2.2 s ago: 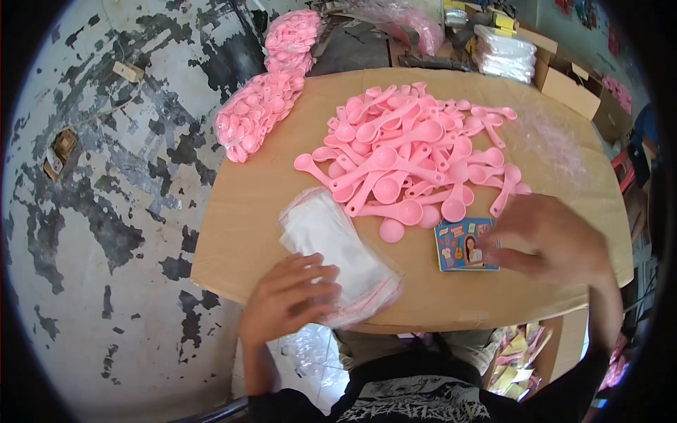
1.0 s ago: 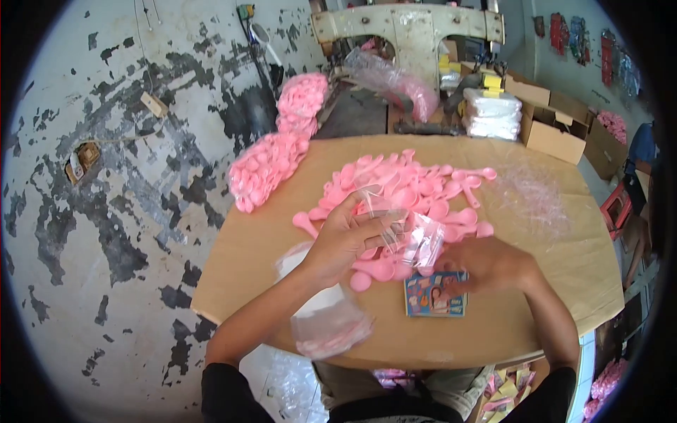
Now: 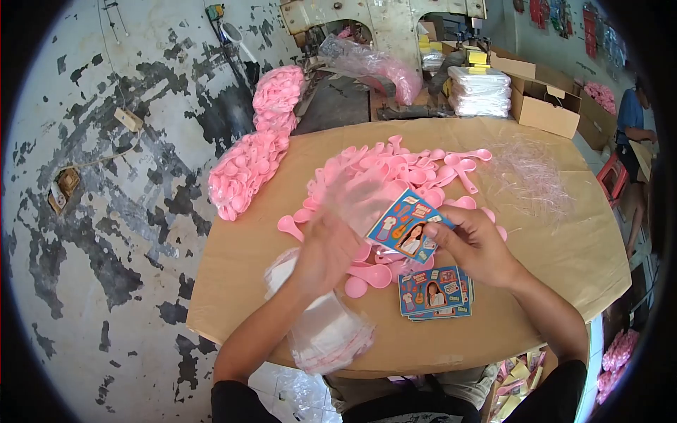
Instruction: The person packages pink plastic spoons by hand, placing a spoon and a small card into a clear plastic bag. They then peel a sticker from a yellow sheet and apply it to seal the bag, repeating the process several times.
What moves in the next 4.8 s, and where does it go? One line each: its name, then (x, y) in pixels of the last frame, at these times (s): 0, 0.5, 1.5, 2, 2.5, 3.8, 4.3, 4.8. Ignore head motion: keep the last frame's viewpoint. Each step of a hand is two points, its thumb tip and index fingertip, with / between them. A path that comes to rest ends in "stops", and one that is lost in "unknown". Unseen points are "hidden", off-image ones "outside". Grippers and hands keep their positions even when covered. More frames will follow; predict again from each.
clear plastic bag: (354, 201) (365, 218) (380, 233) (390, 245) (357, 231) (381, 239) (419, 166) (374, 234)
blue picture card with yellow back: (409, 225) (431, 214) (406, 245) (396, 248) (336, 232) (354, 236) (388, 173) (366, 251)
pink plastic spoon: (471, 240) (471, 240) (471, 240) (471, 240) (471, 240) (407, 242) (440, 166) (407, 198)
left hand: (338, 199)/(356, 173) (369, 214)/(372, 201) (390, 233)/(402, 226) (379, 224)/(399, 208) (373, 239)/(366, 204) (396, 251)/(385, 213) (343, 200)/(328, 172) (380, 238)/(382, 206)
right hand: (424, 235)/(417, 232) (443, 217)/(439, 220) (420, 249)/(414, 252) (417, 256)/(408, 249) (454, 230)/(448, 217) (438, 263)/(431, 241) (458, 157)/(452, 156) (390, 188)/(387, 189)

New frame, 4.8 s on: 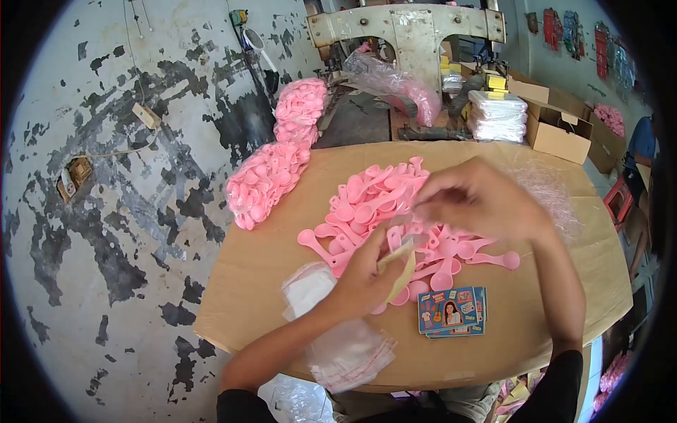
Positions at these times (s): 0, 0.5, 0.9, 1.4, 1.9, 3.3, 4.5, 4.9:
clear plastic bag: (402, 254) (406, 263) (406, 270) (400, 292) (401, 294) (400, 264) (394, 262) (406, 266)
blue picture card with yellow back: (399, 270) (405, 284) (403, 293) (389, 311) (392, 313) (398, 285) (394, 285) (407, 278)
pink plastic spoon: (438, 222) (406, 247) (415, 263) (412, 276) (413, 281) (406, 250) (401, 245) (411, 239)
left hand: (407, 258)/(411, 227) (411, 247)/(427, 246) (402, 241)/(414, 226) (395, 255)/(407, 245) (405, 260)/(414, 250) (384, 224)/(397, 208) (372, 219)/(386, 200) (389, 227)/(403, 210)
right hand: (426, 212)/(423, 212) (423, 217)/(414, 191) (416, 221)/(411, 207) (413, 240)/(411, 226) (424, 241)/(427, 231) (524, 170)/(522, 160) (412, 246)/(404, 229) (420, 232)/(410, 225)

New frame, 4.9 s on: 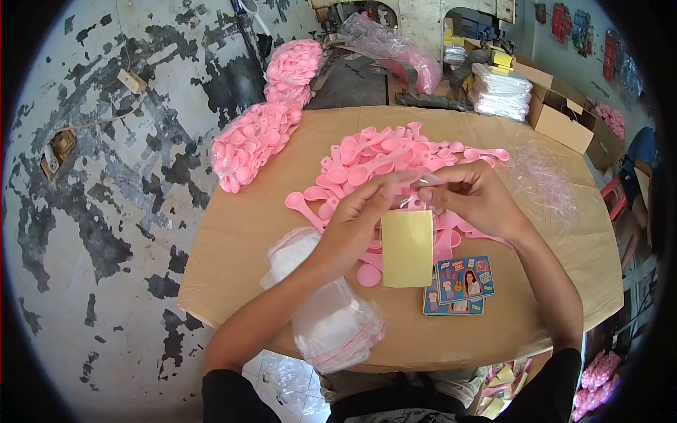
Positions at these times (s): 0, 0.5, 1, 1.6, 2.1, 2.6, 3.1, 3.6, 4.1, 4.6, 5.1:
clear plastic bag: hidden hidden (323, 312) (323, 312) (317, 310) (399, 251) (370, 171) (373, 191) (396, 204) (365, 198) (369, 195)
blue picture card with yellow back: (465, 278) (465, 278) (465, 278) (465, 278) (465, 278) (465, 278) (461, 270) (448, 211) (421, 216) (382, 205) (346, 197)
left hand: (391, 189)/(405, 172) (384, 205)/(406, 197) (392, 240)/(387, 219) (313, 343)/(315, 317) (327, 356)/(332, 338) (395, 248)/(409, 237) (391, 184)/(394, 174) (405, 202)/(408, 189) (427, 224)/(430, 210) (389, 186)/(409, 169) (404, 222)/(389, 173)
right hand: (425, 197)/(413, 189) (454, 214)/(434, 215) (467, 205)/(447, 191) (448, 316)/(450, 299) (362, 292)/(367, 282) (439, 280)/(439, 275) (470, 266)/(467, 258) (463, 220)/(453, 211) (444, 234)/(436, 229) (417, 210)/(408, 211) (438, 201)/(422, 209)

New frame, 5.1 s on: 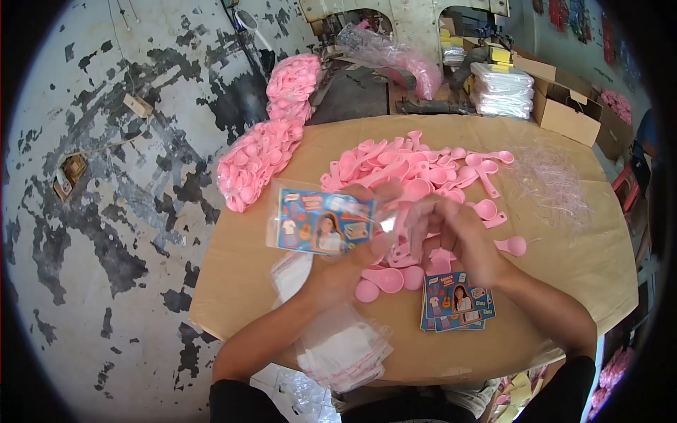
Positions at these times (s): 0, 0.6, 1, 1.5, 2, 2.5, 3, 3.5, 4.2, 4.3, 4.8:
clear plastic bag: (344, 220) (357, 214) (344, 207) (367, 222) (440, 156) (430, 235) (410, 278) (396, 281) (388, 260) (389, 253) (404, 272)
blue picture card with yellow back: (325, 222) (324, 212) (314, 205) (339, 221) (417, 156) (429, 248) (403, 312) (387, 310) (386, 283) (385, 280) (399, 290)
pink plastic spoon: hidden hidden (464, 184) (414, 236) (479, 165) (421, 241) (411, 271) (400, 275) (387, 244) (394, 239) (404, 250)
left hand: (384, 244)/(371, 193) (371, 216)/(361, 183) (354, 204)/(352, 171) (383, 234)/(382, 185) (357, 193)/(364, 172) (425, 281)/(392, 185) (412, 249)/(436, 233) (399, 245)/(409, 234) (384, 211)/(401, 199) (389, 216)/(405, 206) (397, 222)/(417, 210)
right hand: (423, 219)/(409, 227) (459, 258)/(444, 250) (469, 193)/(464, 189) (441, 243)/(424, 224) (513, 185)/(511, 188) (436, 178)/(456, 187) (417, 220)/(410, 203) (412, 233)/(407, 214) (554, 173)/(548, 172) (551, 178)/(538, 171) (420, 252)/(409, 234)

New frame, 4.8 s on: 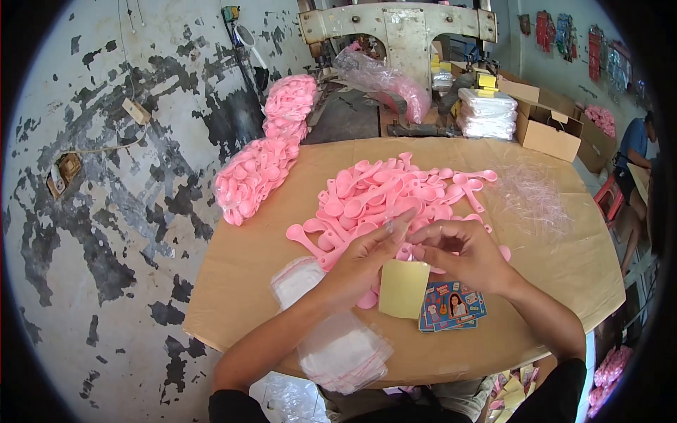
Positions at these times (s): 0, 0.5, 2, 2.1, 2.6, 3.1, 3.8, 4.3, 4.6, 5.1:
clear plastic bag: (406, 273) (413, 268) (514, 329) (532, 371) hidden hidden hidden hidden hidden hidden
blue picture card with yellow back: (403, 289) (412, 278) (520, 338) (537, 373) hidden hidden hidden hidden hidden hidden
pink plastic spoon: (406, 254) (414, 237) (505, 312) (518, 364) hidden hidden hidden hidden hidden hidden
clear plastic bag: hidden (331, 329) (331, 329) (331, 329) (327, 327) (344, 302) (333, 233) (336, 231) stops
blue picture card with yellow back: (455, 302) (455, 302) (455, 302) (455, 302) (455, 302) (455, 302) (441, 249) (428, 239) (420, 240) (418, 256)
left hand: (398, 231)/(414, 221) (401, 240)/(413, 222) (343, 329)/(353, 288) (303, 341)/(310, 316) (327, 375)/(329, 358) (362, 307)/(376, 294) (365, 225)/(377, 228) (360, 223)/(363, 219) (365, 224)/(371, 220) (379, 230)/(384, 225)
right hand: (420, 255)/(409, 241) (431, 238)/(418, 224) (524, 328)/(501, 310) (518, 330)/(509, 310) (357, 333)/(378, 325) (390, 321)/(392, 317) (456, 254)/(449, 253) (439, 246)/(434, 248) (433, 251)/(427, 252) (430, 264)/(426, 261)

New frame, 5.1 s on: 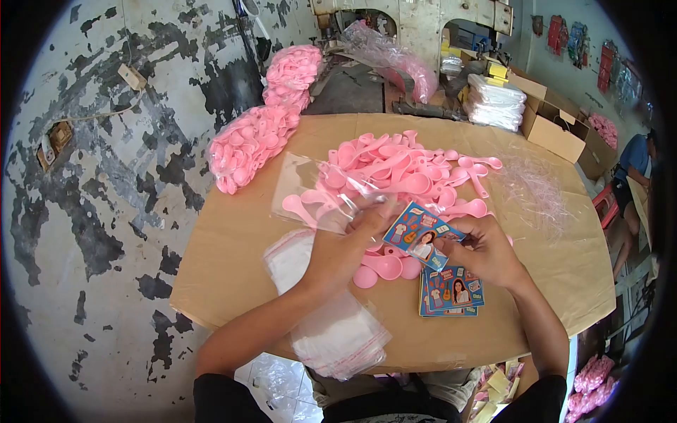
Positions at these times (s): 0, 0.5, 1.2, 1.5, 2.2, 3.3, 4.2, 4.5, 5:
clear plastic bag: (344, 204) (412, 237) (375, 204) (361, 192) (339, 207) (453, 239) (409, 263) (423, 242) (411, 236)
blue picture card with yellow back: (424, 236) (412, 241) (345, 201) (332, 190) (310, 204) (445, 281) (397, 288) (421, 270) (403, 263)
pink plastic spoon: (474, 177) (474, 177) (477, 175) (456, 179) (398, 205) (423, 244) (407, 257) (406, 234) (402, 228)
left hand: (391, 203)/(393, 199) (391, 214)/(416, 196) (381, 214)/(370, 170) (362, 199)/(348, 158) (356, 198)/(350, 159) (423, 261)/(429, 255) (403, 229)/(409, 233) (405, 198)/(423, 197) (407, 200)/(419, 208)
right hand: (438, 245)/(433, 242) (426, 253)/(422, 255) (477, 180)/(481, 172) (471, 180)/(467, 184) (441, 195)/(427, 201) (441, 177)/(431, 171) (415, 215)/(416, 205) (512, 115)/(503, 120) (529, 129)/(515, 115)

